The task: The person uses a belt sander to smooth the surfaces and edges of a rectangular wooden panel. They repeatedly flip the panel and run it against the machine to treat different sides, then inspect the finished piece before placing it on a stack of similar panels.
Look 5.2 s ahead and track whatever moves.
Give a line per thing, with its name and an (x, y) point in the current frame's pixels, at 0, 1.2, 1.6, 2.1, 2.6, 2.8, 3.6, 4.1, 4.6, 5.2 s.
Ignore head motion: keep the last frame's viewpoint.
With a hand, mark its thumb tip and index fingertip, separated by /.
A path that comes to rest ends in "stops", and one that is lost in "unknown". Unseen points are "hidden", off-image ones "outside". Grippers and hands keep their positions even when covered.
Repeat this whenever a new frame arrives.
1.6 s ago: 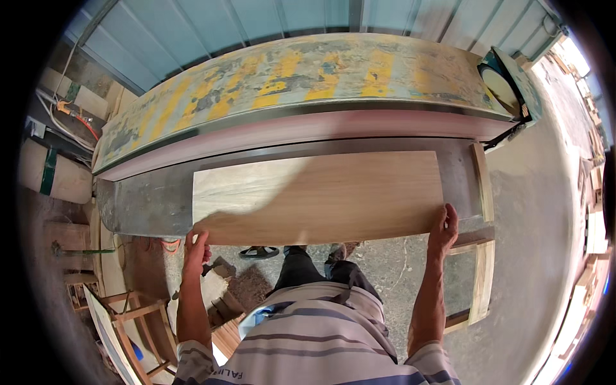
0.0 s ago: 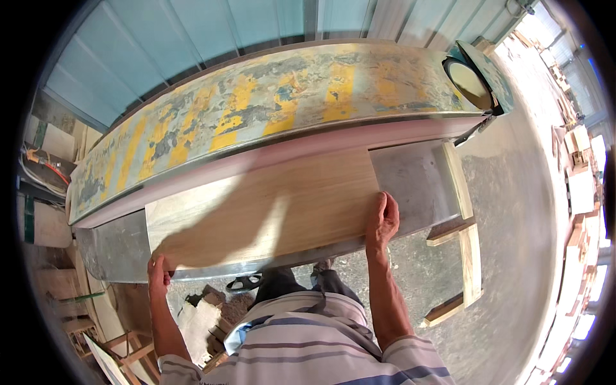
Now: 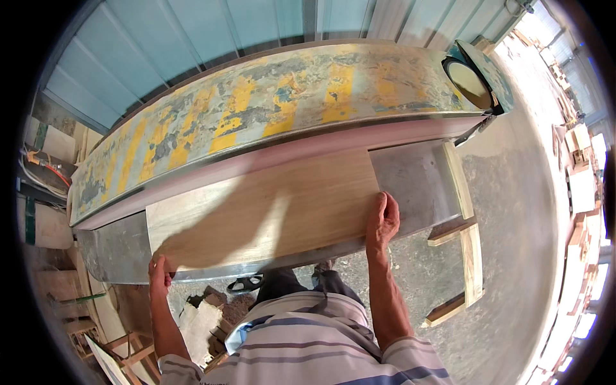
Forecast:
rectangular wooden panel with carved motif: (268, 212) (278, 212) (293, 210) (277, 214) (276, 213) (293, 210) (269, 215) (275, 257) (272, 238) (271, 228)
left hand: (162, 256)/(161, 257) (164, 256)/(166, 257) (176, 253)/(182, 255) (177, 253)/(175, 256) (173, 253)/(176, 253) (178, 254)/(181, 254) (165, 255)/(171, 257) (160, 287)/(165, 290) (125, 264)/(131, 254) (146, 246)/(152, 238)
right hand: (386, 197)/(385, 195) (400, 195)/(398, 193) (421, 188)/(417, 187) (423, 187)/(416, 187) (417, 190)/(410, 191) (426, 184)/(419, 186) (409, 190)/(402, 192) (394, 222)/(398, 216) (425, 210)/(424, 197) (462, 190)/(447, 179)

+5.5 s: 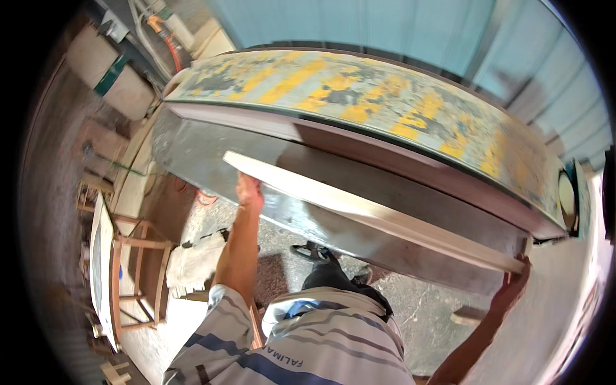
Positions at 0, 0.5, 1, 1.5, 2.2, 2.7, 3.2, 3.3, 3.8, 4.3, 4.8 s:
rectangular wooden panel with carved motif: (366, 214) (372, 213) (387, 236) (397, 273) (419, 303) (455, 358) (455, 351) (455, 344) (449, 330) (457, 320) (458, 316)
left hand: (240, 166)/(250, 162) (241, 159)/(233, 154) (241, 174)/(242, 173) (318, 256)/(327, 247) (360, 276)/(382, 269) (457, 333)/(452, 321) (461, 327)/(458, 328) (461, 327)/(457, 328) (456, 312)/(446, 307) (463, 308)/(453, 299) (466, 304)/(451, 296)
right hand: (529, 268)/(525, 256) (532, 268)/(526, 254) (520, 284)/(516, 269) (480, 321)/(481, 308) outside/(439, 369) outside outside outside outside outside outside

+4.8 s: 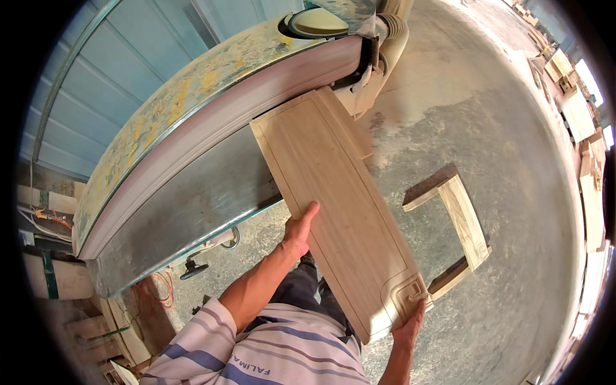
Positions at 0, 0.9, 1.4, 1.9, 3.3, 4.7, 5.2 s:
rectangular wooden panel with carved motif: (339, 217) (337, 210) (337, 212) (341, 215) (341, 219) (405, 284) (394, 274)
right hand: (427, 301)/(416, 290) (426, 297)/(417, 286) (425, 296)/(416, 285) (427, 303)/(418, 292) (419, 294)/(410, 283) (462, 313)/(451, 296) (424, 317)/(455, 310)

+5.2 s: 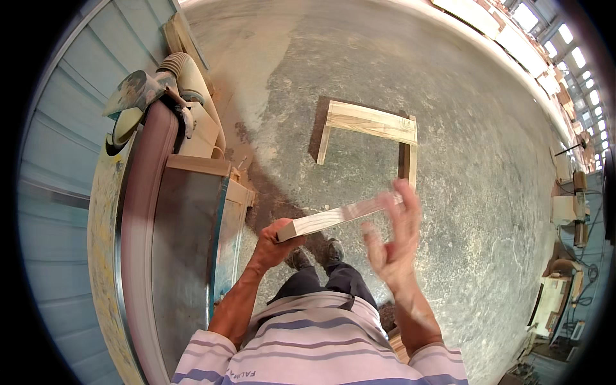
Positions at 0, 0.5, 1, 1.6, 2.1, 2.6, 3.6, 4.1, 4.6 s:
rectangular wooden panel with carved motif: (335, 218) (329, 216) (255, 193) (277, 227) (290, 238) (272, 226) (260, 224) (261, 220) (264, 216)
left hand: (303, 240)/(301, 230) (292, 242)/(289, 230) (239, 224)/(233, 208) (233, 260)/(235, 242) (226, 249)/(232, 240) (244, 231)/(247, 231) (229, 230)/(234, 229) (223, 234)/(230, 227) (215, 232)/(217, 229)
right hand: (364, 226)/(378, 196) (383, 211)/(392, 191) (411, 218)/(415, 215) (431, 214)/(418, 214) (420, 203)/(406, 205) (397, 202)/(384, 202) (380, 203)/(368, 206) (372, 209)/(365, 212) (355, 207)/(350, 213)

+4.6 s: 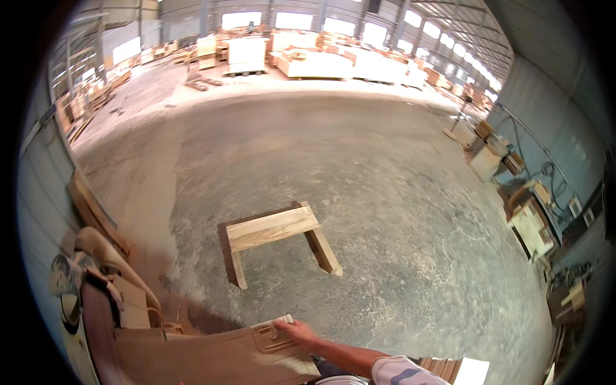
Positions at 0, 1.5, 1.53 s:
rectangular wooden panel with carved motif: (212, 361) (315, 336) (315, 336)
left hand: outside/(185, 382) (273, 364)/(267, 356) (273, 364)/(268, 356)
right hand: (277, 322)/(279, 327) (374, 290)/(359, 288) (374, 290)/(359, 288)

